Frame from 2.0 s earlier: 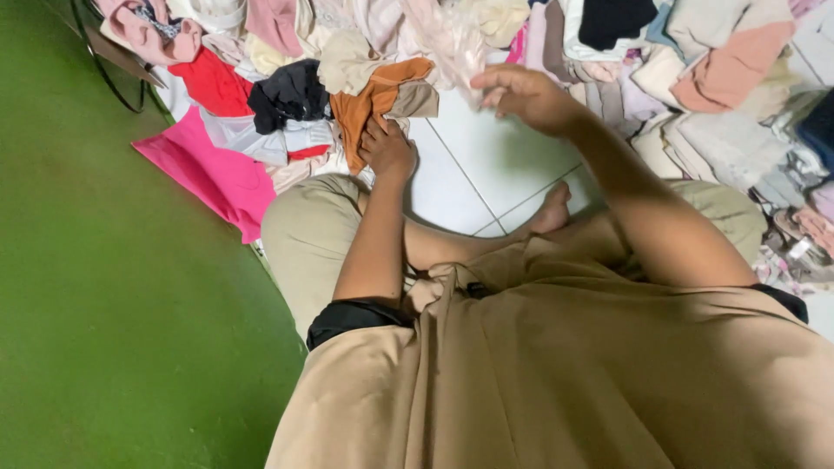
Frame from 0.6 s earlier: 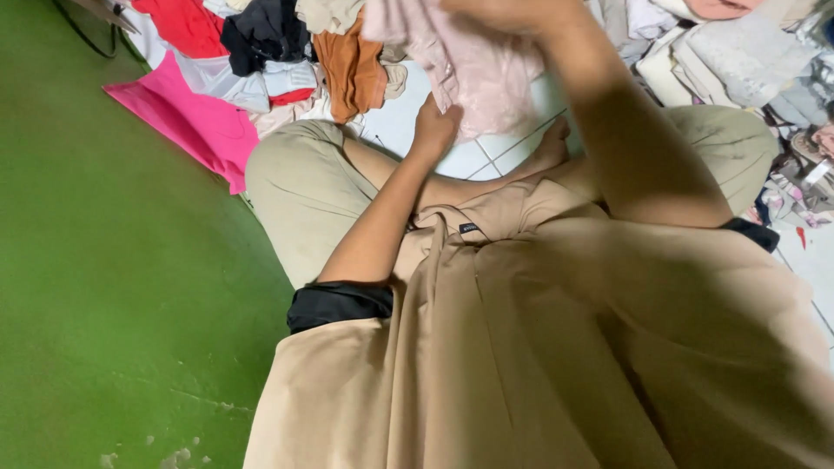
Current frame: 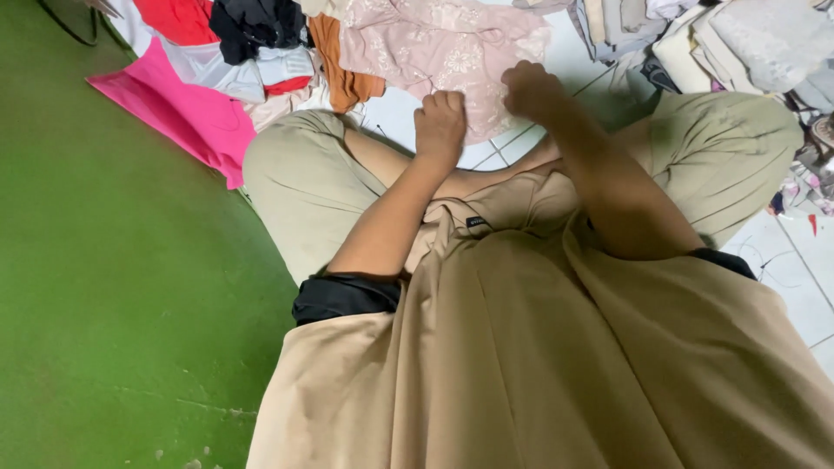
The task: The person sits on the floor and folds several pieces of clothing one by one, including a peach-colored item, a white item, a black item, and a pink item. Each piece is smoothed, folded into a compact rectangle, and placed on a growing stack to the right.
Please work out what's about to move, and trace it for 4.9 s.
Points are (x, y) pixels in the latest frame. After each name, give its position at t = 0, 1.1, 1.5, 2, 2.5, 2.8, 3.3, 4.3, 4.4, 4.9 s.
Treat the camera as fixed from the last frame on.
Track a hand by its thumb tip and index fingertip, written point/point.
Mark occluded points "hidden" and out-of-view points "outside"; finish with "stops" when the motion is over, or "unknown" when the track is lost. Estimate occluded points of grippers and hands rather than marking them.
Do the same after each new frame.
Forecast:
pale pink lace underwear: (450, 55) (460, 83) (457, 84) (450, 84) (430, 79) (427, 86) (439, 91) (457, 101) (455, 99) (462, 99)
left hand: (447, 130)/(451, 101) (433, 108)/(430, 105) (397, 68)/(368, 63) (366, 63)/(339, 60) (360, 55)/(354, 69) (363, 57)/(355, 58) (399, 60)/(387, 40) (434, 98)/(413, 66) (435, 102)/(409, 67) (427, 99)/(406, 82)
right hand: (512, 97)/(510, 87) (537, 74)/(528, 65) (531, 67)/(523, 50) (531, 45)/(531, 51) (442, 113)/(437, 112) (461, 103)/(455, 95) (466, 129)/(472, 89) (470, 80)/(480, 50) (467, 75)/(478, 48) (484, 54)/(500, 68)

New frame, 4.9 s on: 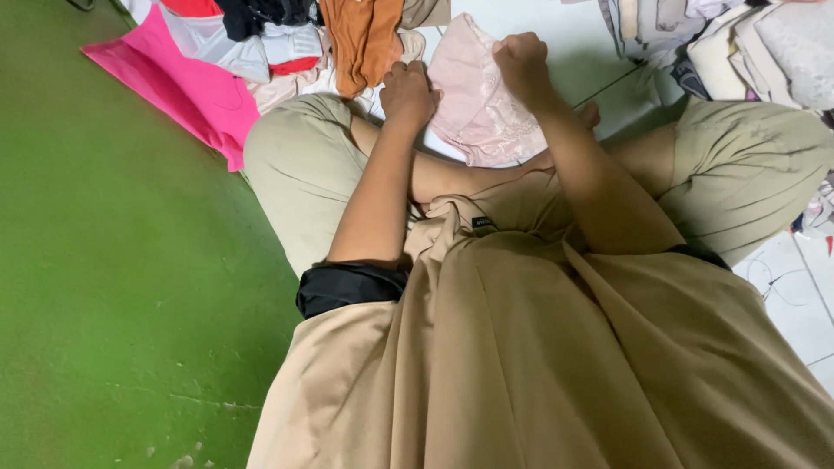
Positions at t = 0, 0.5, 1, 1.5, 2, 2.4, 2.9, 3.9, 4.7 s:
pale pink lace underwear: (477, 94) (481, 94) (481, 73) (473, 62) (490, 81) (490, 96) (483, 77) (480, 81) (491, 77)
left hand: (440, 91)/(418, 71) (445, 92)/(424, 86) (431, 74)/(428, 42) (513, 138)/(497, 90) (492, 117)/(507, 100) (490, 105)/(473, 110) (451, 93)/(454, 88) (462, 88)/(458, 100) (427, 61)/(457, 96)
right hand: (504, 47)/(520, 64) (500, 87)/(521, 71) (523, 85)/(542, 66) (519, 84)/(542, 66) (521, 58)/(515, 58) (500, 55)/(495, 48) (520, 42)/(500, 8) (478, 68)/(492, 25) (498, 66)/(491, 63)

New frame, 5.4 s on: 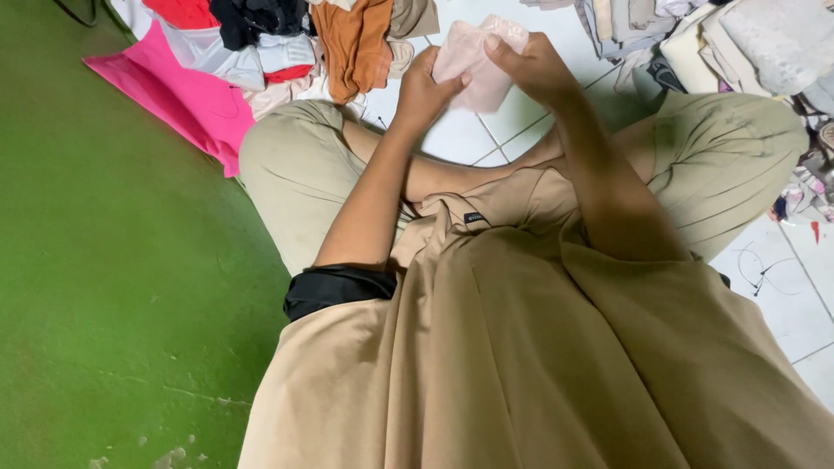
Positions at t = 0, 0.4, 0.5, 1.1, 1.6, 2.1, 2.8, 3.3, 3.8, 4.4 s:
pale pink lace underwear: (477, 63) (466, 84) (465, 83) (466, 70) (461, 74) (463, 74) (469, 61) (472, 83) (463, 59) (467, 71)
left hand: (469, 78)/(454, 63) (427, 106)/(441, 105) (423, 111)/(440, 93) (457, 73)/(437, 97) (443, 71)/(437, 97) (448, 77)/(422, 73) (471, 101)/(475, 77) (488, 135)/(508, 140) (432, 61)/(445, 71) (444, 81)/(428, 80)
right hand: (485, 44)/(482, 61) (489, 128)/(473, 106) (487, 126)/(471, 105) (478, 60)/(487, 71) (478, 51)/(492, 53) (477, 57)/(492, 49) (491, 41)/(478, 70) (473, 84)/(496, 72) (482, 86)/(462, 73) (486, 69)/(508, 60)

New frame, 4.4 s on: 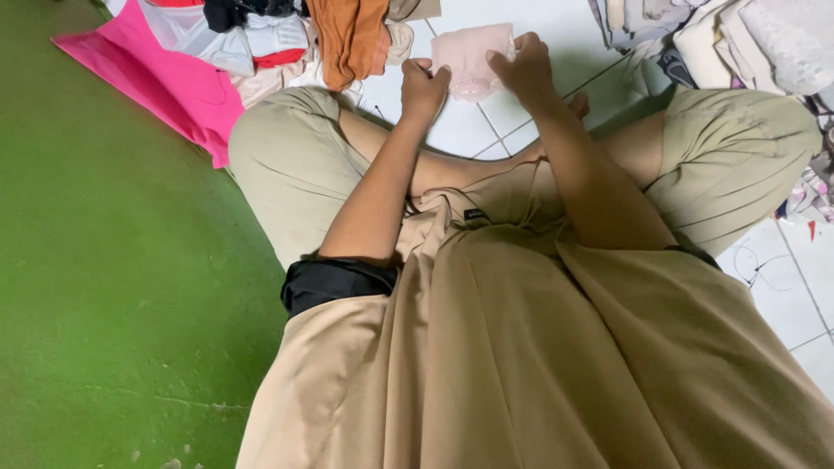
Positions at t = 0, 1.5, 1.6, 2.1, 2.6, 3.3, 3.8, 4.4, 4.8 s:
pale pink lace underwear: (472, 59) (458, 82) (473, 75) (639, 25) outside outside stops
white underwear with pink waistband: hidden outside outside outside outside outside outside outside (474, 78)
left hand: (447, 68)/(429, 65) (445, 69)/(445, 72) (437, 63)/(445, 68) (438, 59)/(446, 53) (434, 63)/(442, 54) (377, 4)/outside outside (397, 19)/outside (446, 114)/(460, 96)
right hand: (492, 56)/(514, 47) (477, 106)/(469, 77) (490, 95)/(487, 73) (799, 32)/outside (805, 10)/outside outside outside outside (524, 121)/(527, 105)

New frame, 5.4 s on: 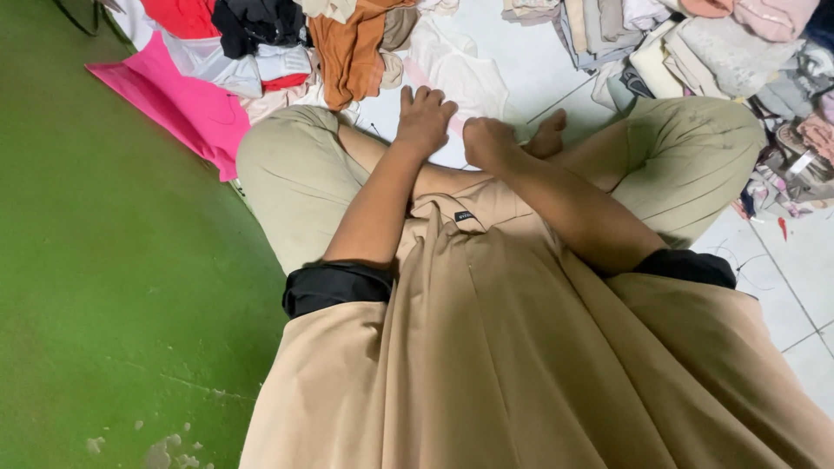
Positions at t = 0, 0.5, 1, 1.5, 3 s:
white underwear with pink waistband: (456, 76) (484, 120) (486, 13) (471, 67) (470, 77)
left hand: (440, 131)/(450, 111) (443, 98)/(443, 99) (412, 52)/(431, 43) (424, 121)/(433, 129) (394, 109)/(394, 99)
right hand: (472, 144)/(474, 140) (539, 81)/(533, 93) unknown

